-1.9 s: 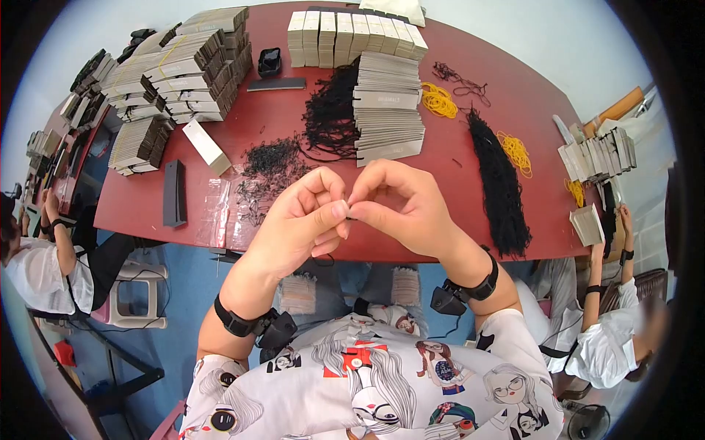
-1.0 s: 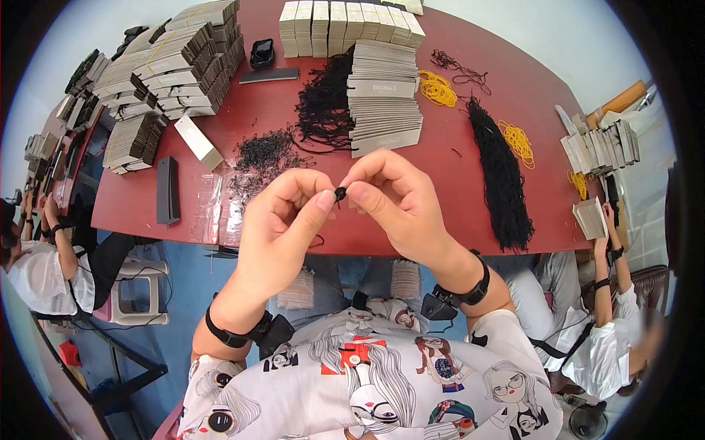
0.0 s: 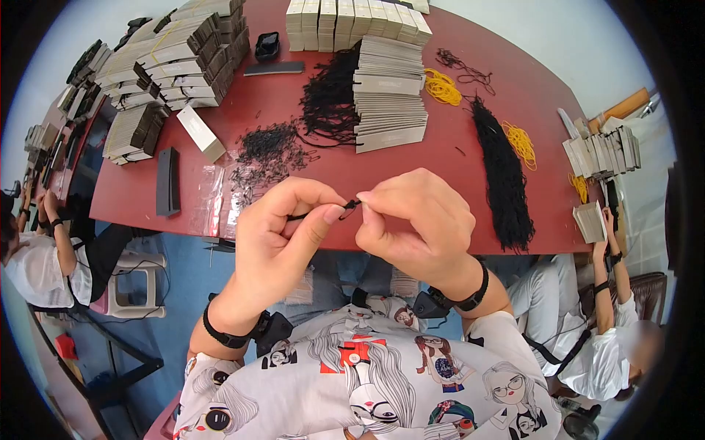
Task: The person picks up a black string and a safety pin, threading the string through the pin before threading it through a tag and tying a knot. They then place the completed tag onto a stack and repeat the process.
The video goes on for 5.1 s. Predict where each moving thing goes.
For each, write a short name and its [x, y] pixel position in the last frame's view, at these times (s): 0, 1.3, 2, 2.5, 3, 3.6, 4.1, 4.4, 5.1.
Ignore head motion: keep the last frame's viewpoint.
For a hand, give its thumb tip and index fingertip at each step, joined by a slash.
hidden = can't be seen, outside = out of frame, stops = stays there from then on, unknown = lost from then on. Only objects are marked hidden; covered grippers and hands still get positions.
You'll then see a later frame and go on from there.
black string: [348, 206] [175, 284] [207, 266] [201, 275] [203, 268] [221, 259] [217, 268] [217, 273] [308, 193]
white paper tag: [197, 129] [174, 133] [216, 258] [219, 257] [220, 257] [226, 257] [222, 264] [221, 291] [304, 240]
black paper tag: [165, 181] hidden hidden hidden hidden [218, 270] [221, 288] hidden hidden
left hand: [333, 212]/[332, 200] [164, 291]/[160, 292] [201, 266]/[202, 265] [191, 277]/[194, 274] [195, 269]/[198, 266] [219, 258]/[220, 254] [214, 270]/[218, 264] [208, 288]/[216, 279] [262, 221]/[270, 214]
right hand: [372, 199]/[373, 196] [187, 143]/[198, 128] [242, 263]/[241, 254] [244, 263]/[237, 249] [244, 263]/[237, 250] [246, 266]/[240, 248] [230, 278]/[230, 266] [239, 296]/[241, 288] [341, 172]/[330, 181]

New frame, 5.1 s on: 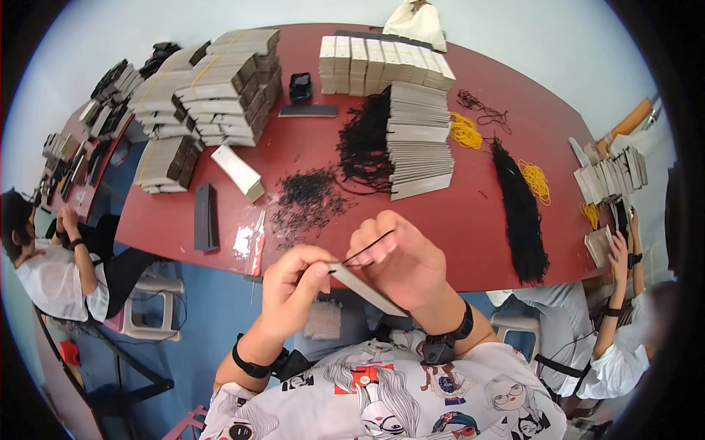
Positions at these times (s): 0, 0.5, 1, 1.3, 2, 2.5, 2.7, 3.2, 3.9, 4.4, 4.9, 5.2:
black string: [367, 247] [419, 220] [434, 220] [427, 221] [362, 211] hidden hidden hidden hidden hidden hidden hidden
white paper tag: [367, 289] [392, 268] [419, 245] [380, 278] [414, 248] [423, 138] [412, 135] [420, 136] stops
black string: hidden hidden hidden hidden hidden hidden hidden hidden [533, 198] [585, 169] [451, 235] [440, 247]
left hand: [321, 270]/[327, 263] [378, 240]/[382, 217] [402, 252]/[401, 212] [392, 263]/[396, 240] [387, 227]/[388, 213] [345, 129]/[355, 124] [333, 132]/[313, 114] [335, 213]/[334, 207] [317, 220]/[324, 210] stops
right hand: [399, 232]/[390, 240] [419, 237]/[416, 203] [425, 241]/[427, 206] [466, 189]/[474, 174] [402, 184]/[386, 192] [435, 140]/[441, 134] [419, 134]/[425, 126] [493, 187]/[498, 180] [524, 196]/[529, 198] [594, 144]/[589, 155] [482, 190]/[479, 198] [473, 245]/[482, 239]

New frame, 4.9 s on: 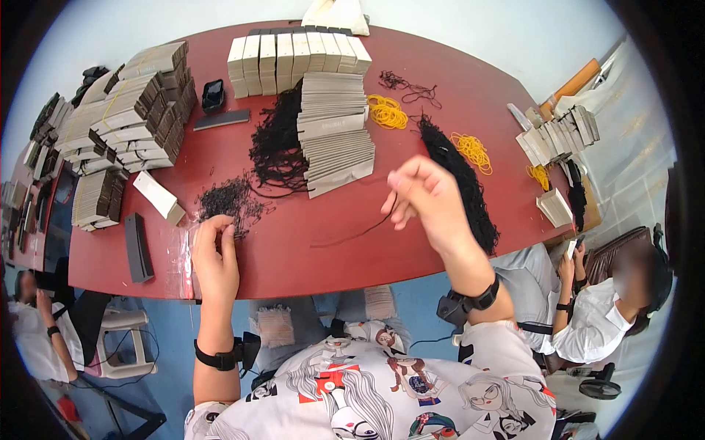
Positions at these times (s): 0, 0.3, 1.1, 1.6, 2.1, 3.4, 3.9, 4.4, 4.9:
black string: [369, 229] [369, 239] [354, 251] [318, 261] [311, 254] [291, 247] [294, 248] [296, 260] [307, 252]
small black safety pin: hidden hidden hidden hidden [305, 252] [289, 251] [289, 253] hidden hidden
left hand: [227, 228]/[229, 222] [233, 229]/[233, 222] [236, 234]/[241, 226] [314, 273]/[311, 250] [301, 257]/[300, 253] [281, 254]/[273, 252] [283, 260]/[276, 256] [287, 259]/[287, 251] [284, 238]/[283, 238]
right hand: [396, 174]/[395, 184] [405, 231]/[414, 223] [342, 256]/[346, 250] [326, 263]/[330, 256] [322, 258]/[326, 250] [299, 256]/[312, 254] [302, 256]/[306, 246] [304, 264]/[304, 256] [314, 234]/[316, 227]

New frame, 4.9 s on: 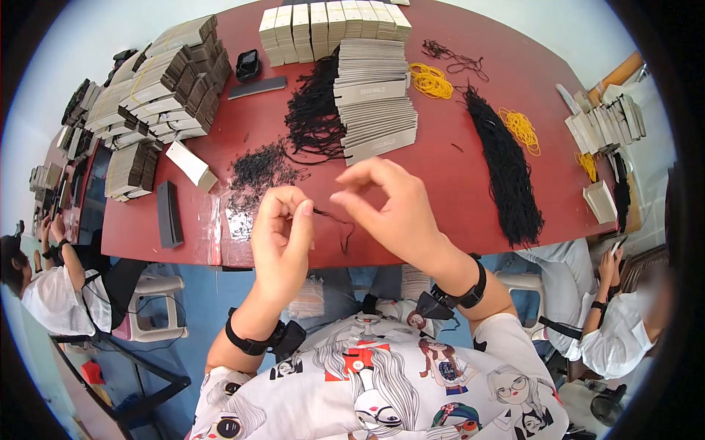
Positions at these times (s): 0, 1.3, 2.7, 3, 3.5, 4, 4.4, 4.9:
black string: [335, 221] [329, 211] [321, 226] [321, 226] [317, 219] [315, 216] [313, 221] [294, 225]
left hand: [311, 205]/[309, 206] [322, 219]/[322, 212] [311, 223]/[310, 220] [314, 220]/[318, 222] [312, 224]/[308, 213] [302, 220]/[310, 213] [307, 225]/[310, 219] [280, 230]/[280, 222]
right hand: [343, 202]/[345, 195] [335, 218]/[340, 214] [338, 223]/[337, 215] [327, 223]/[328, 215] [328, 220]/[329, 210] [330, 220]/[323, 210] [334, 220]/[328, 216] [318, 215]/[311, 200]

